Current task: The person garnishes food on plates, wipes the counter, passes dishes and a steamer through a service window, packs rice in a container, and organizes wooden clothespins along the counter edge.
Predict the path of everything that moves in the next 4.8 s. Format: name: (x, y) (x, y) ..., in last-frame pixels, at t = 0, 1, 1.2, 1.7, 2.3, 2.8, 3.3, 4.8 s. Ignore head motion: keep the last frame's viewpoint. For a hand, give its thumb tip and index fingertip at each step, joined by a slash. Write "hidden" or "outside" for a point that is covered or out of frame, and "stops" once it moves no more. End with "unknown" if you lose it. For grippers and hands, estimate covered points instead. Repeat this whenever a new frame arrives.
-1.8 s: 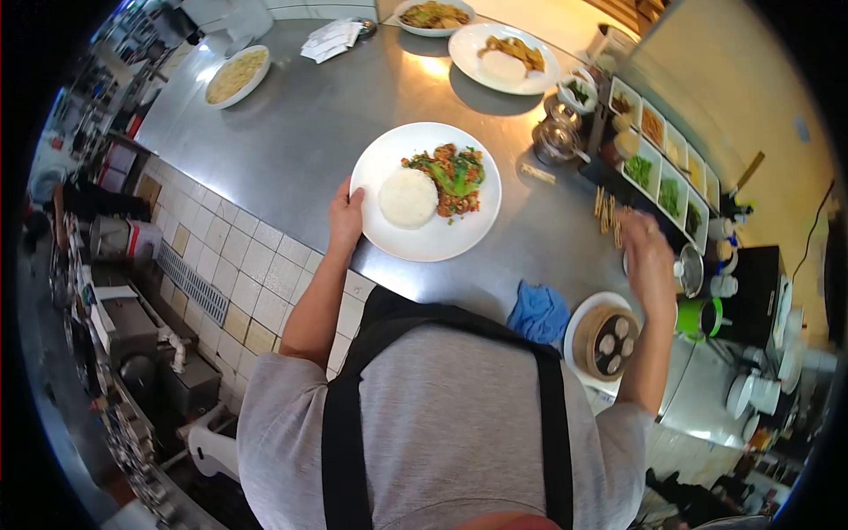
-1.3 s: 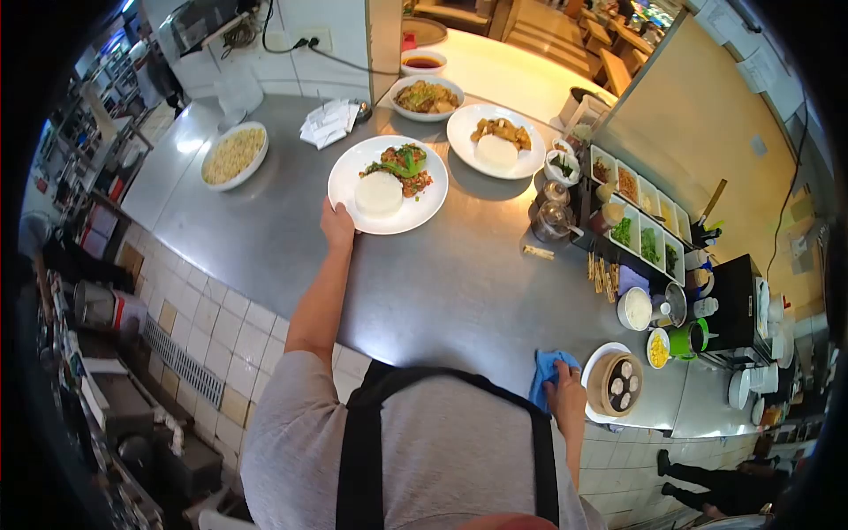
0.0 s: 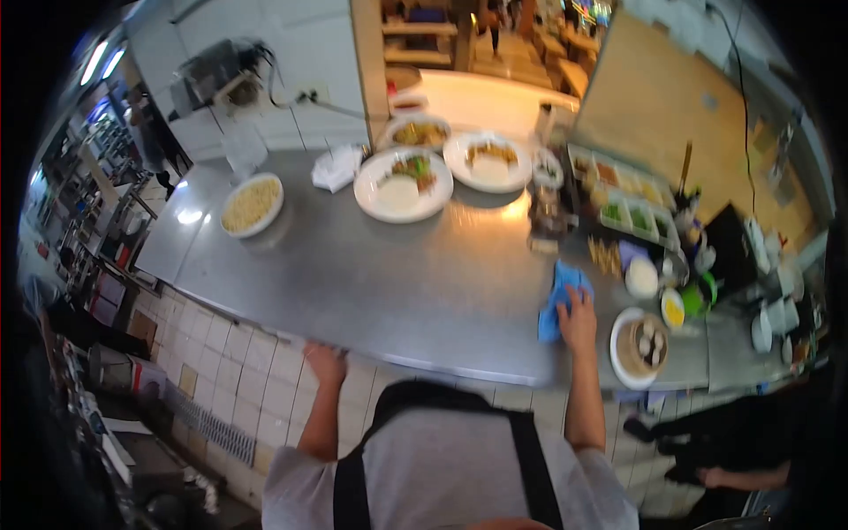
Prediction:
wooden clothespin: hidden hidden hidden (566, 414) (448, 221) (436, 209) stops
paper order ticket: hidden hidden hidden hidden hidden outside outside (344, 169)
left hand: (345, 352)/(331, 344) (471, 413)/(473, 395) (472, 414)/(473, 395) (465, 409)/(468, 387) (351, 313)/(353, 300) (288, 285)/(290, 281) (288, 284)/(290, 280) (335, 180)/(327, 172)
right hand: (563, 304)/(570, 288) (550, 400)/(552, 395) (558, 403)/(554, 399) (570, 425)/(565, 426) (457, 230)/(459, 226) (425, 127)/(432, 113) outside (480, 338)/(485, 317)

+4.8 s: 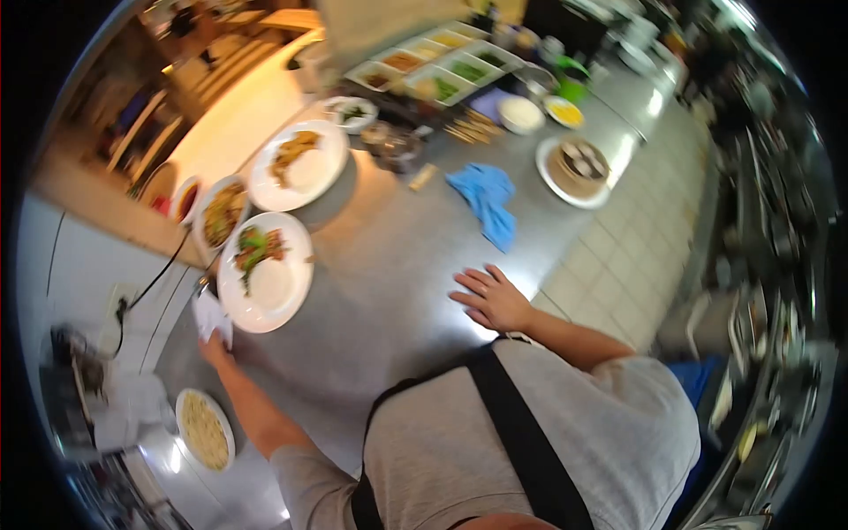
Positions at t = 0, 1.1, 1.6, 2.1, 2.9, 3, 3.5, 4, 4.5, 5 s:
blue cloth: (485, 199) (494, 155) (506, 147) (497, 148) (492, 151) (492, 151) (491, 150) stops
bamboo dumpling steamer on a white plate: (576, 167) (576, 183) (493, 230) (438, 263) stops
left hand: (215, 330)/(203, 331) (520, 160)/(493, 156) (442, 255)/(428, 249) (406, 293)/(395, 285) stops
right hand: (470, 312)/(455, 294) (596, 177)/(588, 168) (527, 207)/(512, 203) (508, 159)/(501, 153) (506, 157)/(503, 153) (506, 158)/(503, 154) (506, 157)/(502, 153) (505, 156)/(501, 150) (503, 155)/(499, 148) (496, 150)/(497, 147)

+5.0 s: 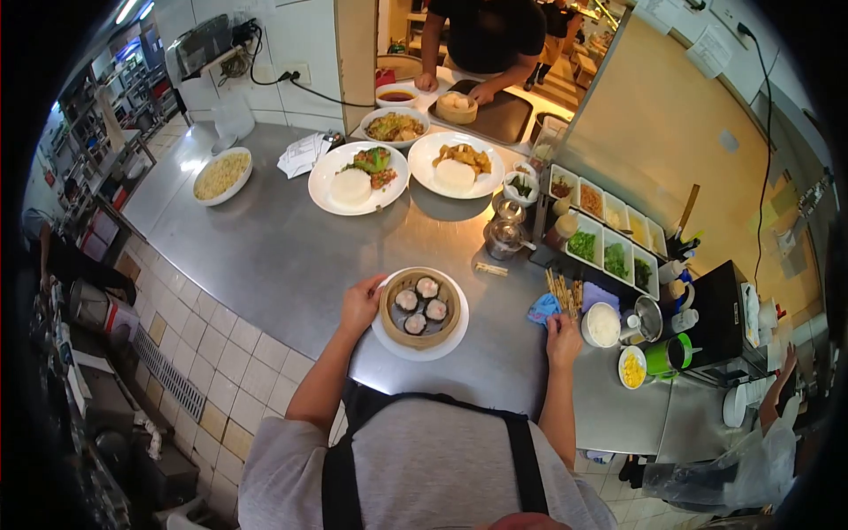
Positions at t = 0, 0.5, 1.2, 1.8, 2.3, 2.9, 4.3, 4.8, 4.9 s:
bamboo dumpling steamer on a white plate: (420, 309) (422, 309) (427, 314) (422, 312) (420, 315) (425, 315) (429, 309) (446, 311) (456, 318)
seasoning bottle: (562, 231) (562, 231) (562, 231) (562, 231) (562, 231) (562, 231) (495, 280) (512, 286) (540, 242)
left hand: (384, 289)/(383, 277) (385, 287)/(385, 277) (384, 290)/(384, 279) (384, 289)/(386, 279) (381, 291)/(381, 279) (382, 289)/(383, 279) (390, 299)/(389, 291) (389, 315)/(390, 302) (396, 326)/(396, 307)
right hand: (551, 318)/(556, 319) (555, 315)/(558, 318) (555, 318)/(557, 320) (556, 318)/(557, 319) (555, 318)/(557, 320) (557, 302)/(563, 291) (471, 281)/(471, 277) (496, 294)/(505, 264) (525, 257)/(544, 232)

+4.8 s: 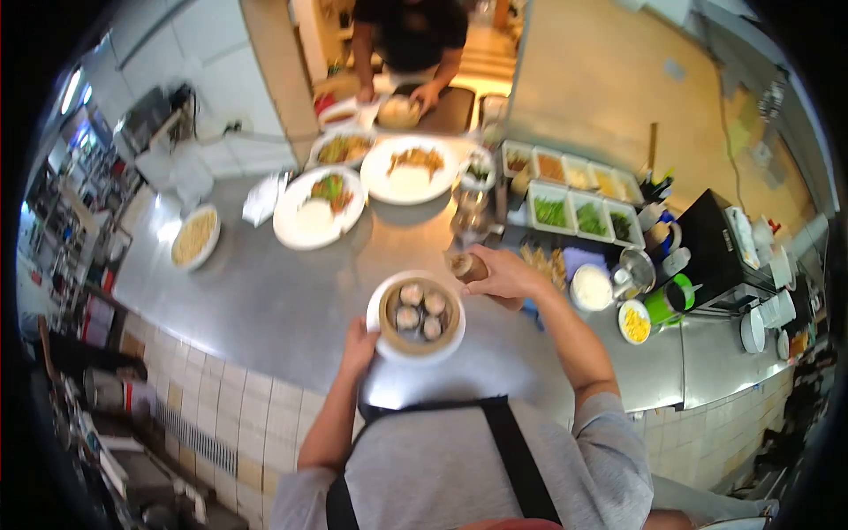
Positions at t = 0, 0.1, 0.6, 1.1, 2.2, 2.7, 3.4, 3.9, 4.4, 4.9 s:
blue cloth: (533, 313) (533, 313) (533, 313) (530, 292) (533, 289) (535, 290) (553, 310) stops
bamboo dumpling steamer on a white plate: (419, 315) (421, 319) (394, 199) (403, 144) (399, 132) (389, 113) (403, 100) stops
seasoning bottle: (482, 274) (500, 224) (527, 190) (525, 201) stops
left hand: (377, 331)/(375, 318) (384, 340)/(381, 322) (372, 233)/(362, 211) (393, 169)/(383, 154) (391, 139)/(386, 134) (388, 127)/(385, 123) (545, 373)/(549, 369) (669, 443)/(670, 443) (705, 399)/(706, 396) (711, 384)/(709, 375)
right hand: (467, 287)/(470, 255) (486, 244)/(500, 213) (510, 198)/(534, 184) (526, 321)/(528, 298) (521, 325)/(530, 300) (521, 325)/(529, 300) (580, 414)/(589, 405) (694, 456)/(696, 457) (748, 400)/(753, 393) (769, 314)/(773, 305)

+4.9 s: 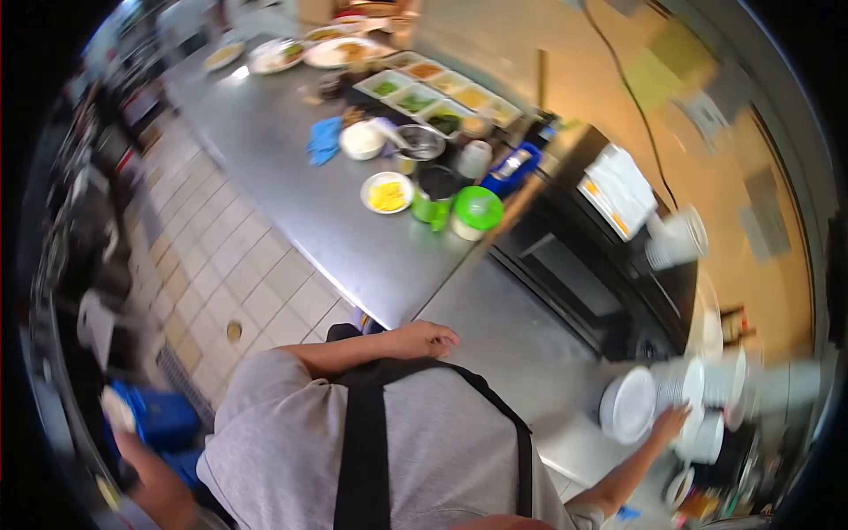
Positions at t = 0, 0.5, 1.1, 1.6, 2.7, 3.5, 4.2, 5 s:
empty white plate: (692, 387) (693, 390) (506, 312) (209, 223) (385, 31) (387, 12) (389, 34) (389, 34)
paper order ticket: hidden hidden hidden hidden hidden outside outside (251, 24)
left hand: (446, 350)/(456, 341) (439, 361)/(448, 352) (305, 293)/(330, 293) (162, 228)/(171, 218) (181, 126)/(185, 117) (209, 94)/(211, 87) (210, 93)/(210, 84) (247, 32)/(250, 24)
right hand: (670, 408)/(685, 402) (690, 400)/(692, 403) (551, 388)/(565, 373) (198, 196)/(208, 191) (357, 20)/(365, 20) outside outside (237, 115)/(245, 103)

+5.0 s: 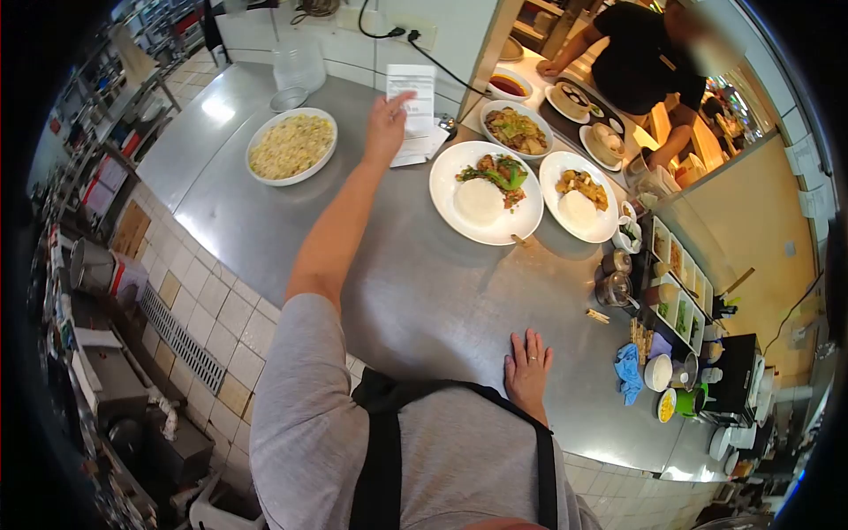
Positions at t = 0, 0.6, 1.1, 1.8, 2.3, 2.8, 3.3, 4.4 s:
paper order ticket: (411, 98) (406, 91) (434, 82) (410, 122) (401, 106) stops
white bowl of fried rice: (292, 146) (292, 146) (292, 146) (292, 146) (292, 146) (292, 146) (292, 146) (317, 125)
left hand: (406, 119)/(410, 99) (407, 107)/(406, 89) (439, 86)/(441, 75) (405, 127)/(392, 113) (400, 171)/(398, 155) (388, 252)/(392, 245) (379, 273)/(383, 267) (308, 152)/(284, 157)
right hand: (508, 360)/(516, 337) (512, 359)/(522, 338) (512, 362)/(521, 340) (512, 361)/(521, 340) (514, 361)/(524, 342) (540, 323)/(552, 310) (543, 341)/(551, 327) (579, 368)/(592, 359)

